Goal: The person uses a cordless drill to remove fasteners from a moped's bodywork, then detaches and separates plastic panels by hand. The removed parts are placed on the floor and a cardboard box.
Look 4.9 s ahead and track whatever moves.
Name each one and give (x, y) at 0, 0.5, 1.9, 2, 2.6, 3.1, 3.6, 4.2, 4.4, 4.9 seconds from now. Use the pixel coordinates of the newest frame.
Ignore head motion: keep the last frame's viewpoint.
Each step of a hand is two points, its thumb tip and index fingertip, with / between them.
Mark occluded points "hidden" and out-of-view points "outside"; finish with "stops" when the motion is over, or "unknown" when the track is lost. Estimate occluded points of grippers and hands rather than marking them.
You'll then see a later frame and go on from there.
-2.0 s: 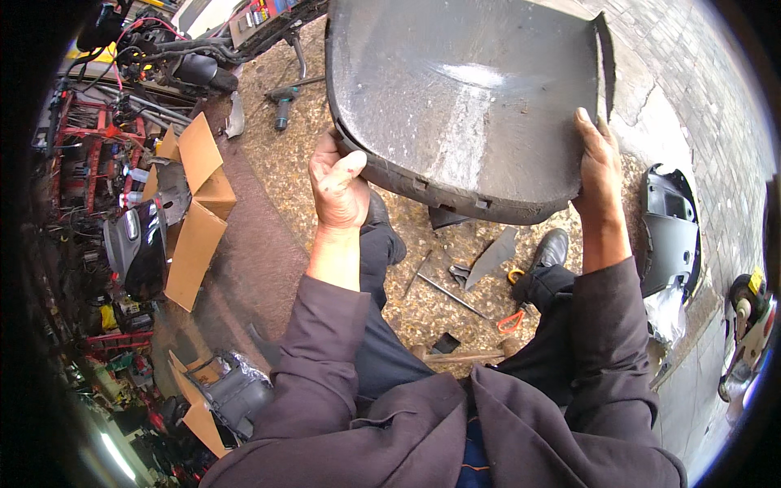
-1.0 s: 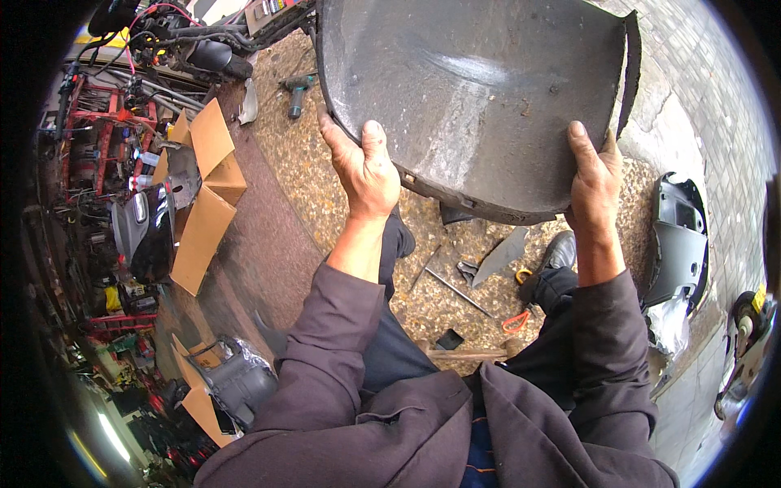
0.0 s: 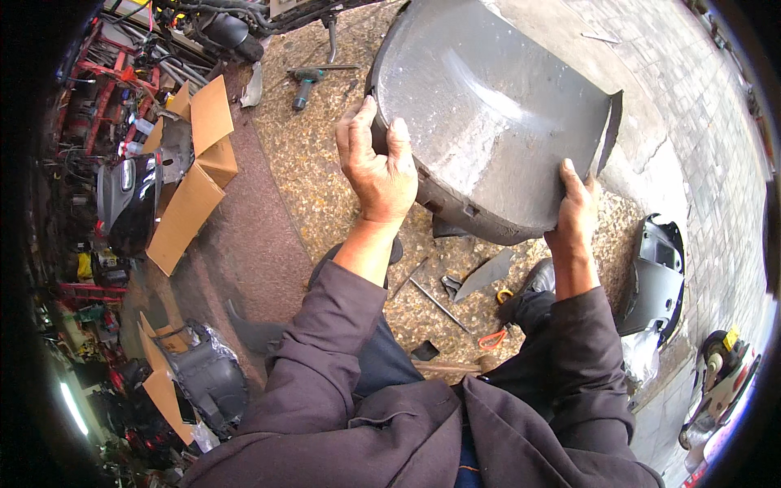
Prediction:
large curved gray plastic panel: (488, 128) (485, 128) (477, 155) (480, 153) (484, 144) (484, 148) (485, 152) (476, 152) stops
left hand: (398, 124)/(374, 103) (394, 130)/(381, 107) (381, 120)/(360, 97) (367, 116)/(373, 102) (420, 138)/(417, 116) (422, 141)/(429, 119) (419, 142)/(429, 117) (411, 134)/(428, 123) stops
right hand: (568, 160)/(565, 150) (567, 159)/(553, 154) (559, 164)/(547, 166) (561, 167)/(550, 168) (562, 168)/(553, 168) (559, 171)/(549, 173) (558, 169)/(549, 171) (556, 162)/(546, 162) stops

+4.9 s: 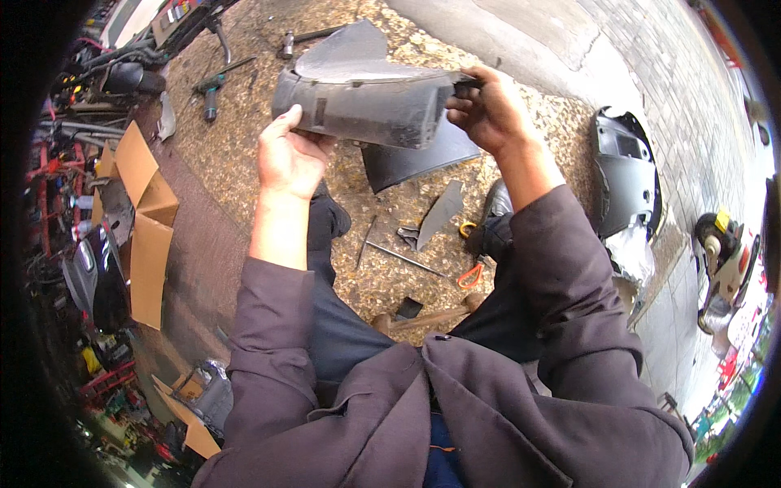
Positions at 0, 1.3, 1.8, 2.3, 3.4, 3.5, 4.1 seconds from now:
large curved gray plastic panel: (360, 93) (273, 116) (291, 121) (285, 106) (374, 147) (374, 146) (394, 121)
dark plastic panel with holes: (415, 159) (415, 159) (402, 139) (400, 72) (395, 59) stops
left hand: (294, 105)/(308, 91) (208, 128)/(211, 125) (209, 131)/(214, 128) (200, 141)/(205, 140) (363, 117)/(360, 119) (369, 116)/(365, 118) (438, 129)/(428, 123)
right hand: (466, 68)/(454, 78) (442, 140)/(447, 147) (438, 156)/(436, 162) (425, 76)/(425, 80) (432, 148)/(439, 129) (434, 151)/(441, 131) (460, 153)/(465, 130)

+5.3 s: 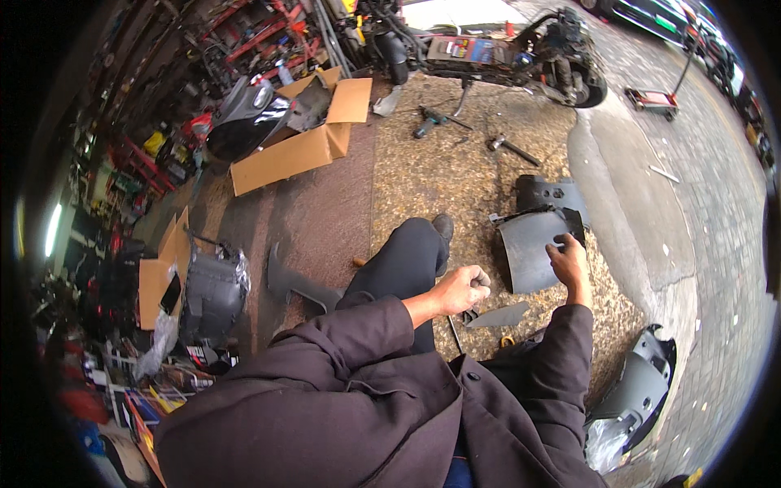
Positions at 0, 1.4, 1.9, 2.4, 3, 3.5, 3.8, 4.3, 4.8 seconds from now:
left hand: (487, 292)/(485, 286) (483, 170)/(478, 173) (331, 130)/(329, 141) (240, 143)/(239, 155) (216, 177)/(219, 185) (204, 234)/(209, 239) (167, 231)/(171, 232) (154, 235)/(156, 237) (146, 227)/(148, 228)
right hand: (548, 246)/(557, 241) (546, 196)/(546, 203) (420, 51)/(427, 60) (332, 39)/(338, 45) (261, 68)/(266, 73) (204, 107)/(210, 110) (195, 121)/(199, 124) (171, 143)/(176, 145) (131, 118)/(131, 118)

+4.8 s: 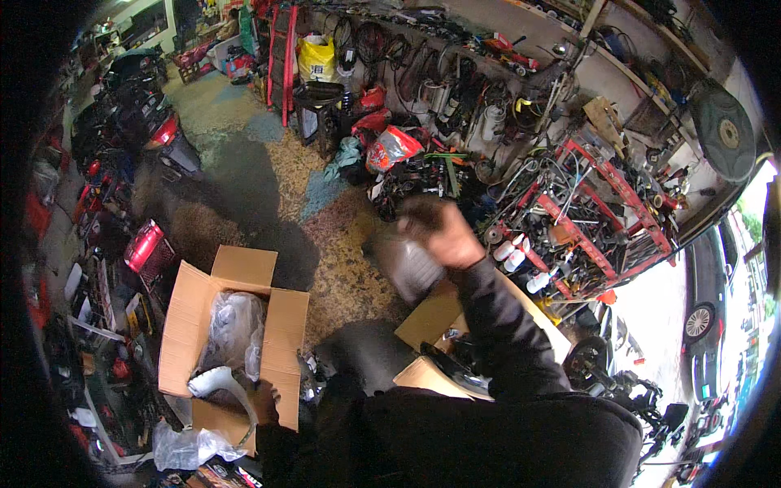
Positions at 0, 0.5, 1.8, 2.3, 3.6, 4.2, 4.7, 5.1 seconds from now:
left hand: (263, 384)/(265, 383) (243, 312)/(243, 312) (271, 225)/(271, 232) (254, 172)/(252, 179) (183, 200)/(183, 205) (181, 211)/(184, 215) (208, 218)/(212, 223) (254, 198)/(257, 201)
right hand: (405, 229)/(402, 215) outside (413, 166)/(413, 168) (364, 138)/(368, 141) (224, 109)/(226, 112) (162, 141)/(162, 142) (159, 170)/(158, 174) (164, 191)/(164, 196)

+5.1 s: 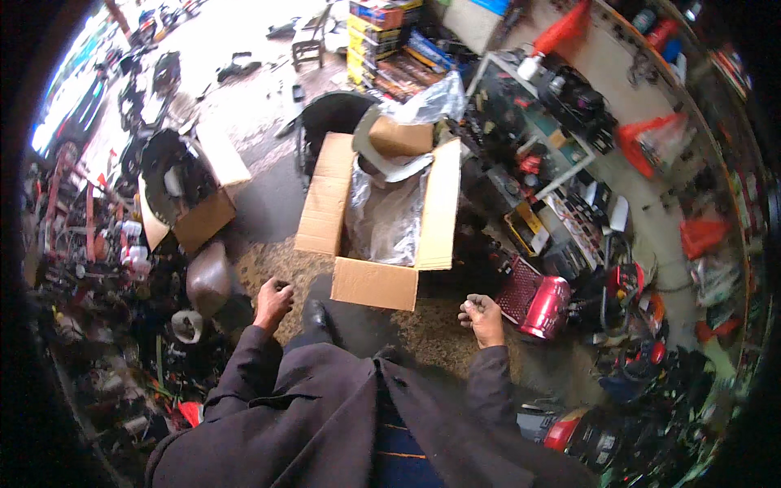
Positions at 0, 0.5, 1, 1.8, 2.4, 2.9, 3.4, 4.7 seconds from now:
left hand: (291, 287)/(290, 288) (197, 259)/(198, 258) (179, 207)/(180, 207) (229, 87)/(229, 90) (253, 35)/(254, 37) (302, 14)/(302, 16) (320, 14)/(320, 14) (338, 11)/(335, 11)
right hand: (466, 303)/(467, 299) (327, 244)/(335, 242) (290, 179)/(298, 182) (315, 86)/(322, 91) (328, 47)/(332, 52) (438, 22)/(440, 24) (516, 25)/(524, 35) outside

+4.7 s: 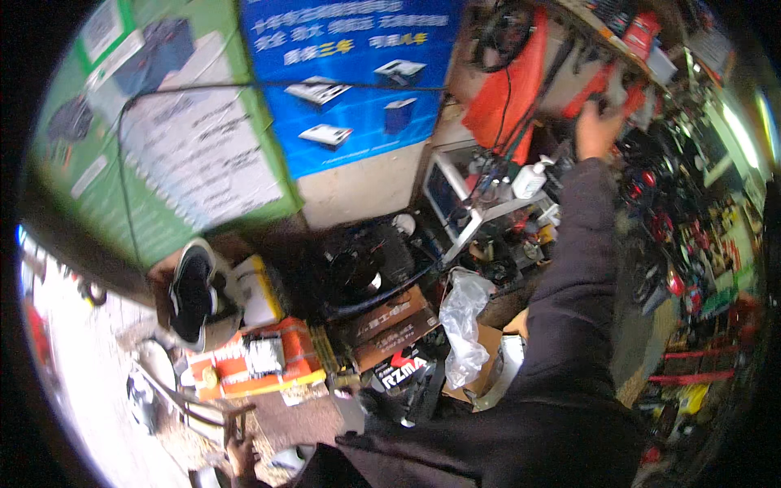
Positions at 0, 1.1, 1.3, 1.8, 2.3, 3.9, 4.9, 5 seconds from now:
flat gray plastic offcut: hidden (214, 456) (214, 456) (214, 456) (214, 456) (214, 456) (191, 466) (187, 466)
black corded soldering gun: (588, 120) (413, 217) hidden hidden hidden (194, 461) (209, 471) (209, 471)
left hand: (249, 436)/(248, 440) (228, 481)/(225, 474) outside unknown
right hand: (588, 103)/(605, 99) (247, 452)/(148, 440) unknown

